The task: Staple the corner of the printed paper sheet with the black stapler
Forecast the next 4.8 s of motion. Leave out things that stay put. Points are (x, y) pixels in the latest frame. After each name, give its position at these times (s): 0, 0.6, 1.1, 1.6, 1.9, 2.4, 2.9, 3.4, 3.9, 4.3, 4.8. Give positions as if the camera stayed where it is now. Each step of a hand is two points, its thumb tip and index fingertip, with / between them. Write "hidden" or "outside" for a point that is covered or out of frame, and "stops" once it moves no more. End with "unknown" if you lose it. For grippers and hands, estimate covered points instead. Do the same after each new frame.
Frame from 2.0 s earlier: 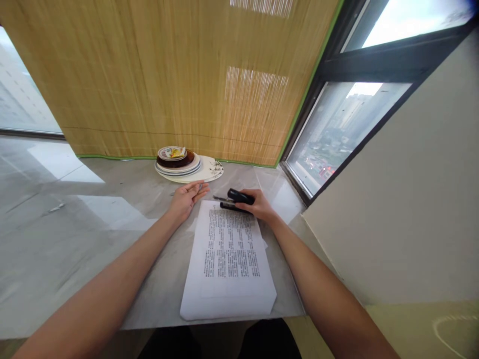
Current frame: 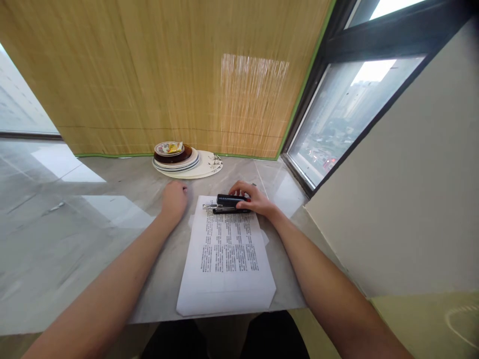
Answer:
black stapler: (233, 203) (233, 198) (235, 198) (236, 198) (235, 199) (242, 197) (235, 198) (266, 191) (264, 209) (258, 211) (255, 212)
printed paper sheet: (227, 250) (227, 250) (227, 250) (227, 250) (227, 250) (227, 250) (227, 250) (227, 250) (220, 255) stops
left hand: (184, 191)/(190, 192) (206, 186)/(209, 183) (215, 195)/(216, 194) (218, 203)/(221, 202) (220, 205)/(221, 204) (215, 203)/(217, 202) (220, 198)/(216, 194) (234, 227)/(239, 219) (236, 237)/(254, 224) stops
right hand: (233, 205)/(230, 197) (231, 202)/(231, 196) (232, 204)/(232, 197) (233, 203)/(232, 196) (232, 205)/(231, 197) (238, 204)/(237, 195) (232, 204)/(232, 196) (266, 196)/(264, 183) (265, 212)/(256, 202) (254, 213)/(247, 203) (255, 215)/(244, 206)

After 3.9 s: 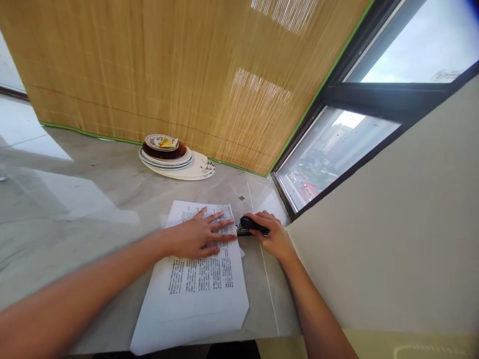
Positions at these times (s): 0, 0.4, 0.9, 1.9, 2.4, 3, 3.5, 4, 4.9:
black stapler: (252, 226) (245, 228) (242, 229) (195, 247) (229, 260) (229, 260) (125, 272) (190, 255) (198, 252)
printed paper sheet: (197, 270) (197, 275) (197, 273) (222, 282) (222, 282) (222, 282) (118, 305) (181, 310) (181, 310)
left hand: (218, 251)/(238, 240) (218, 255)/(239, 241) (218, 255)/(237, 241) (187, 182)/(193, 187) (187, 182)/(191, 190) (131, 221)/(142, 210) (57, 245)/(89, 224) (144, 275)/(165, 251) (156, 262)/(167, 238)
right hand: (250, 229)/(243, 217) (240, 229)/(234, 217) (239, 230)/(230, 219) (204, 247)/(206, 237) (243, 209)/(243, 209) (213, 213)/(217, 200) (153, 217)/(160, 197) (213, 220)/(207, 215) (214, 266)/(218, 262)

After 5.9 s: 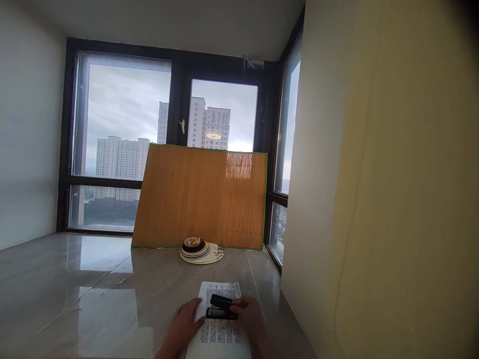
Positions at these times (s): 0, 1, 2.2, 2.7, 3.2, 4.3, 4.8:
black stapler: (223, 307) (222, 306) (222, 310) (216, 316) (221, 310) (233, 290) (229, 297)
left hand: (199, 319)/(200, 301) (200, 318)/(202, 303) (198, 310)/(202, 295) (198, 298)/(203, 300) unknown
right hand: (231, 307)/(235, 307) (231, 310)/(235, 306) (229, 320)/(226, 306) (229, 320)/(217, 312) (234, 313)/(225, 305) (234, 295)/(235, 287) unknown

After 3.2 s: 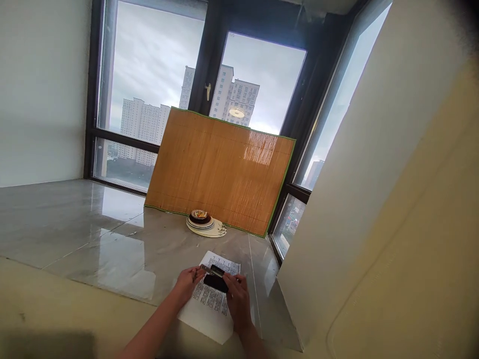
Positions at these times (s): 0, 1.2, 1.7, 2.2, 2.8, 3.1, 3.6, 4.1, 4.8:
black stapler: (217, 279) (230, 265) (226, 270) (221, 275) stops
small strip of staples: hidden hidden (199, 284) (199, 285) (203, 285) (234, 265) (242, 259) (249, 255) (249, 255)
right hand: (229, 286)/(222, 276) (232, 270)/(233, 263) unknown

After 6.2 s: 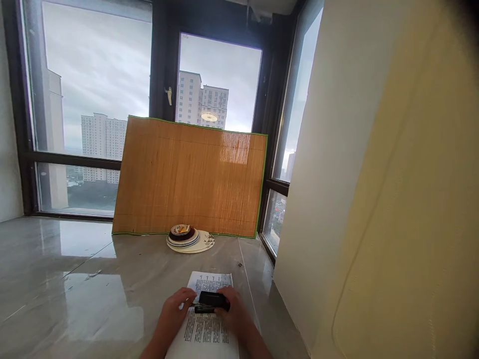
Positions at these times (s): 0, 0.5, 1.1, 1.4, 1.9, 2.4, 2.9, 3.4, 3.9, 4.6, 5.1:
black stapler: (213, 302) (213, 302) (214, 301) (214, 301) (218, 299) (226, 298) (214, 310) (258, 290) (248, 288) stops
printed paper sheet: (206, 321) (206, 321) (206, 321) (206, 321) (206, 321) (206, 321) (206, 321) (206, 321) (209, 321) (218, 321) (218, 321)
left hand: (193, 295)/(196, 299) (194, 301)/(198, 300) (194, 303)/(198, 302) (195, 302)/(198, 303) (197, 302)/(201, 305) (197, 306)/(200, 316) (197, 316)/(203, 305) (204, 313)/(204, 312) (227, 321)/(239, 299) stops
right hand: (220, 312)/(217, 295) (221, 311)/(217, 294) (221, 310)/(217, 293) (222, 311)/(218, 292) (224, 305)/(223, 289) (231, 293)/(229, 286) (216, 313)/(215, 296) (259, 288)/(260, 281) (253, 290)/(245, 278) stops

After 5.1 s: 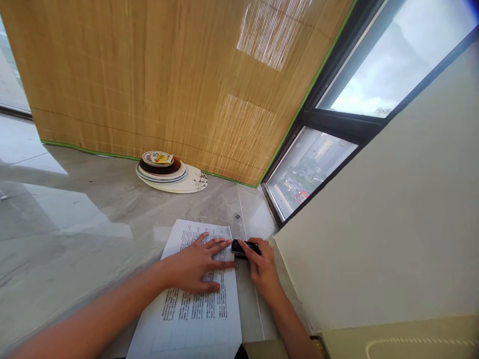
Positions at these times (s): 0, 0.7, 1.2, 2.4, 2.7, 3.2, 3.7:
black stapler: (245, 249) (243, 248) (245, 240) (219, 270) (218, 264) (196, 251) (122, 252)
printed paper sheet: (192, 293) (192, 293) (192, 293) (192, 293) (192, 293) (195, 279) (109, 284)
left hand: (217, 291)/(238, 267) (217, 291)/(237, 267) (217, 262)/(230, 245) (87, 247)/(87, 232) (86, 249)/(86, 233) (88, 251)/(85, 235) (67, 246)/(83, 234)
right hand: (254, 255)/(239, 240) (250, 256)/(237, 238) (255, 247)/(255, 238) (236, 251)/(233, 255) (222, 238)/(225, 227) (198, 226)/(204, 214) (134, 227)/(137, 215)

